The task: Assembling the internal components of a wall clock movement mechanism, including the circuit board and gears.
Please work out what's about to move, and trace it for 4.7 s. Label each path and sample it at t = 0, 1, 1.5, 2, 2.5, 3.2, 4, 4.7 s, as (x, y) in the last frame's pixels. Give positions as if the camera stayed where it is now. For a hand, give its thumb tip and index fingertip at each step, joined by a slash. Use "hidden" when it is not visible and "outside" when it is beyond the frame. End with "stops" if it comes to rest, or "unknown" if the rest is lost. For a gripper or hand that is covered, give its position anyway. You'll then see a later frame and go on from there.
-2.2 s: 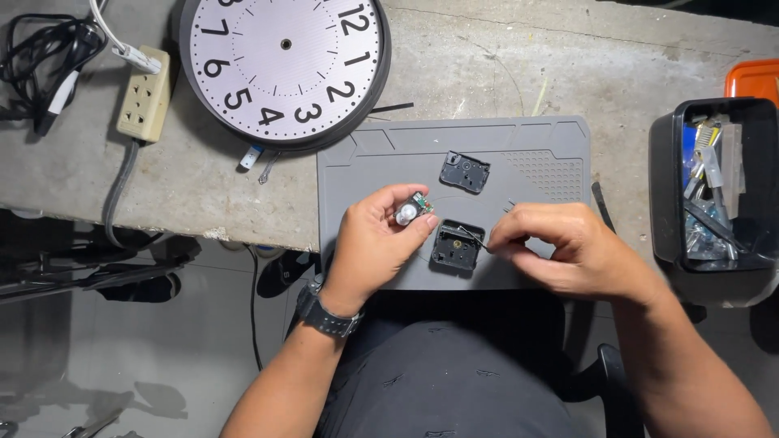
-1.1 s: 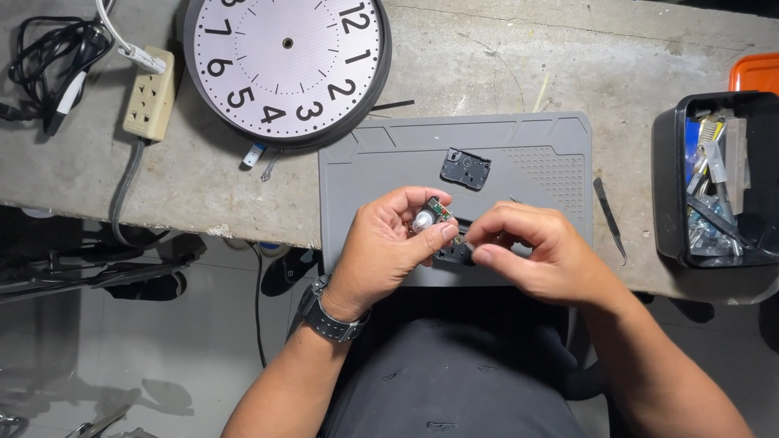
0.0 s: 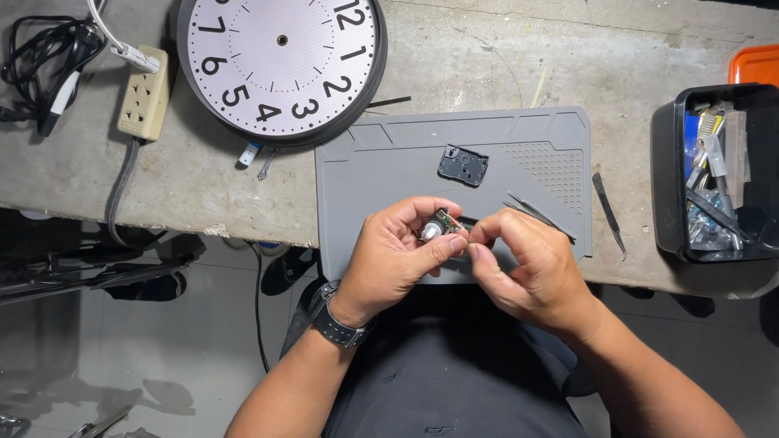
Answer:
clock gear assembly with green circuit board: (439, 226) (445, 220) (433, 217) (433, 218) (430, 211) (424, 206) (429, 214) (412, 211)
left hand: (462, 239)/(458, 210) (468, 228)/(461, 204) (457, 226)/(449, 200) (457, 226)/(448, 201) (452, 216)/(443, 190) (448, 210)/(438, 192) (450, 222)/(442, 200) (429, 216)/(420, 195)
right hand: (472, 242)/(478, 251) (475, 232)/(480, 244) (474, 228)/(479, 238) (471, 222)/(471, 234) (462, 220)/(460, 221) (492, 224)/(488, 214) (488, 223)/(487, 222) (482, 229)/(483, 228)

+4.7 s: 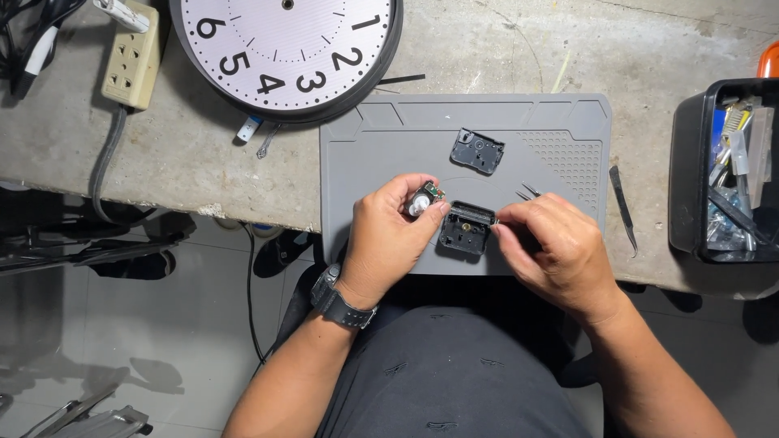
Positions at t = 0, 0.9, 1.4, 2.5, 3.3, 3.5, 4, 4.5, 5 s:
right hand: (498, 222)/(499, 221) (496, 220)/(497, 219) (500, 220)/(496, 216) (507, 226)/(503, 223) (493, 244)/(486, 228) (498, 244)/(494, 221) (486, 247)/(486, 225) (486, 246)/(479, 223) (486, 249)/(480, 227)

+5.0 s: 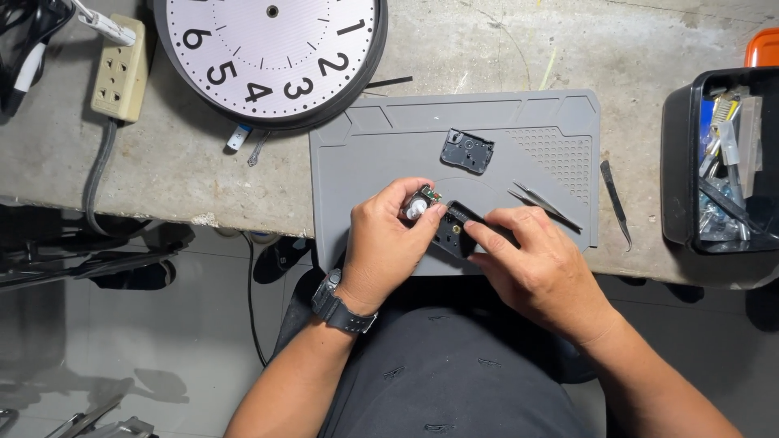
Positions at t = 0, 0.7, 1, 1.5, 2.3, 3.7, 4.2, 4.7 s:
clock gear assembly with green circuit board: (420, 204) (423, 208) (423, 210) (421, 210) (422, 210) (415, 224) (413, 231) (409, 215)
left hand: (439, 208)/(431, 186) (441, 214)/(435, 192) (438, 215)/(435, 193) (437, 217)/(434, 194) (438, 217)/(434, 194) (435, 230)/(429, 209) (434, 236)/(429, 218) (431, 225)/(427, 204)
right hand: (479, 249)/(471, 227) (464, 223)/(460, 221) (459, 222)/(460, 220) (457, 219)/(455, 222) (467, 221)/(455, 222) (512, 228)/(495, 211) (488, 248)/(486, 227) (492, 244)/(490, 223)

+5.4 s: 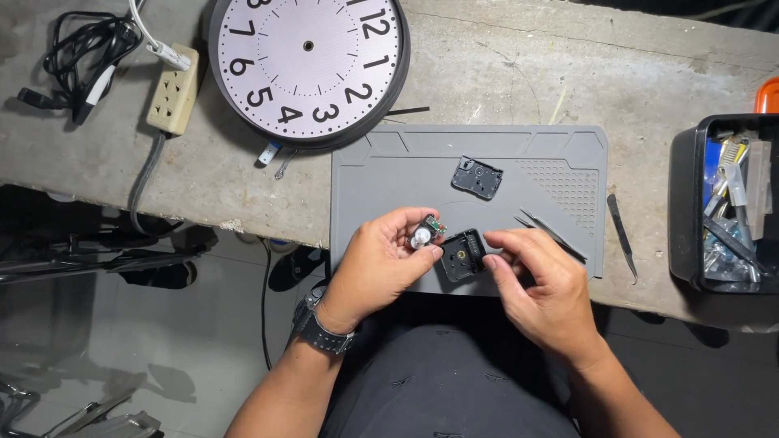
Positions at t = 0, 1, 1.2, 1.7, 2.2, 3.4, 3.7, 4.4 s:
clock gear assembly with green circuit board: (426, 232) (453, 246) (453, 246) (459, 244) (459, 241) (465, 240) (465, 236) (466, 232)
left hand: (439, 251)/(439, 214) (458, 265)/(465, 226) (461, 265)/(466, 224) (461, 263)/(467, 227) (455, 250)/(466, 224) (455, 246)/(463, 216) (459, 243)/(465, 215) (466, 242)/(468, 207)
right hand: (491, 253)/(484, 239) (473, 244)/(469, 236) (474, 244)/(469, 235) (475, 245)/(474, 234) (487, 242)/(479, 231) (487, 234)/(483, 221) (484, 236)/(478, 217) (479, 246)/(481, 216)

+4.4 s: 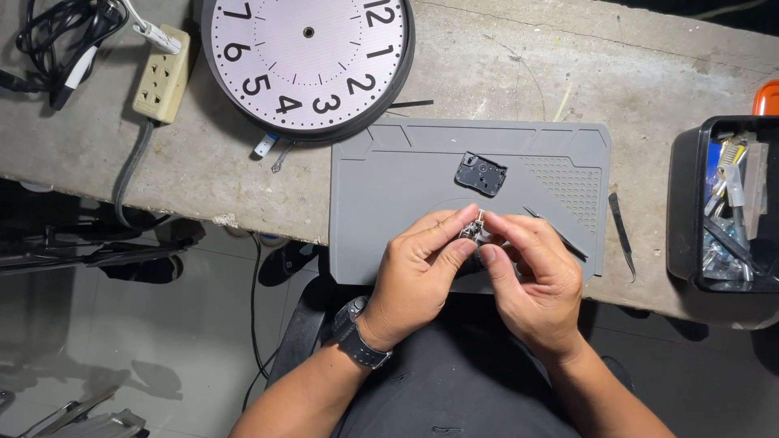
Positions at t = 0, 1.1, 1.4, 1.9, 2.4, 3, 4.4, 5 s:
left hand: (473, 240)/(476, 204) (465, 226)/(484, 195) (467, 229)/(484, 197) (469, 230)/(482, 199) (465, 232)/(475, 201) (477, 239)/(476, 204) (472, 234)/(473, 210) (464, 238)/(471, 212)

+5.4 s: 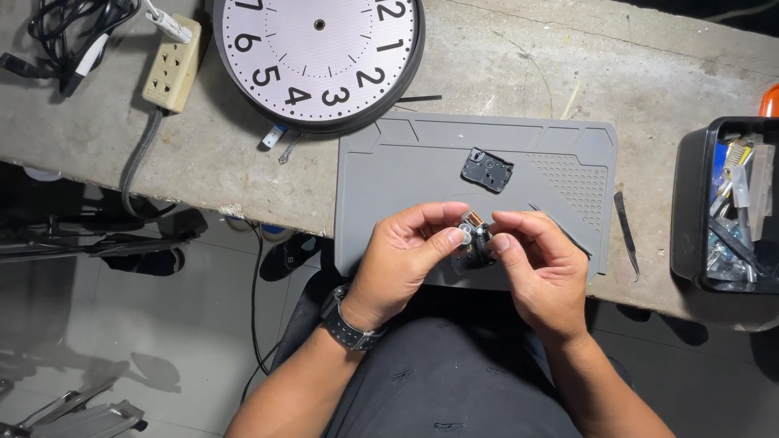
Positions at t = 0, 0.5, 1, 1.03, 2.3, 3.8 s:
clock gear assembly with green circuit board: (472, 230) (458, 228) (426, 229) (424, 228) (442, 230) (445, 234)
left hand: (464, 229)/(465, 206) (450, 229)/(458, 207) (415, 222)/(436, 208) (414, 221)/(435, 207) (433, 233)/(439, 206) (446, 232)/(439, 213)
right hand: (498, 234)/(498, 212) (502, 248)/(501, 230) (496, 254)/(495, 236) (497, 254)/(495, 237) (466, 254)/(469, 227) (478, 255)/(488, 215)

